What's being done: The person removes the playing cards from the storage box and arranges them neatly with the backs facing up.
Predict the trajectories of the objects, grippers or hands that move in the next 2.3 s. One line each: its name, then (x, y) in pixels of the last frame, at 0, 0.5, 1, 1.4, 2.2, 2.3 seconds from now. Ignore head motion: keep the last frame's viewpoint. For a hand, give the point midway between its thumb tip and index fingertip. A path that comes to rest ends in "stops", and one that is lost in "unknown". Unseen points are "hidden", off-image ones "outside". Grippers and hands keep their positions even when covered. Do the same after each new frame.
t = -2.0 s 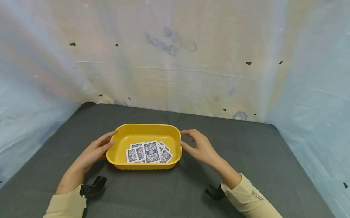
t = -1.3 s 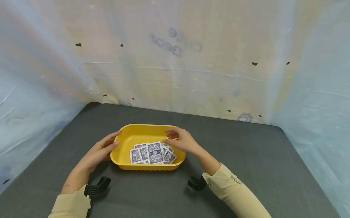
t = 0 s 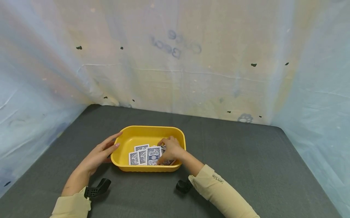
blue-backed playing card: (154, 156) (152, 157) (148, 156) (161, 148) (172, 136) (174, 135)
right hand: (155, 155) (154, 155) (154, 152) (159, 140) (172, 128) (173, 127)

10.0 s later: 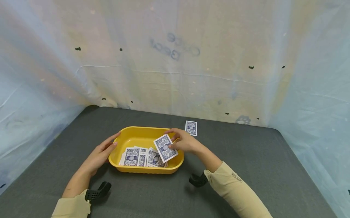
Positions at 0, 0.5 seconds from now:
blue-backed playing card: (166, 148) (175, 136)
right hand: (164, 142) (175, 130)

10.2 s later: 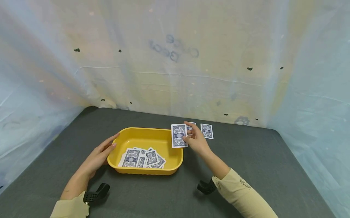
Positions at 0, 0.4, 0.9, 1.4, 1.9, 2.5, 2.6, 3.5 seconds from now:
blue-backed playing card: (179, 136) (187, 135) (197, 134) (208, 134) (214, 134) (220, 133) (221, 133) (223, 132)
right hand: (181, 131) (189, 130) (201, 130) (212, 129) (218, 129) (225, 129) stops

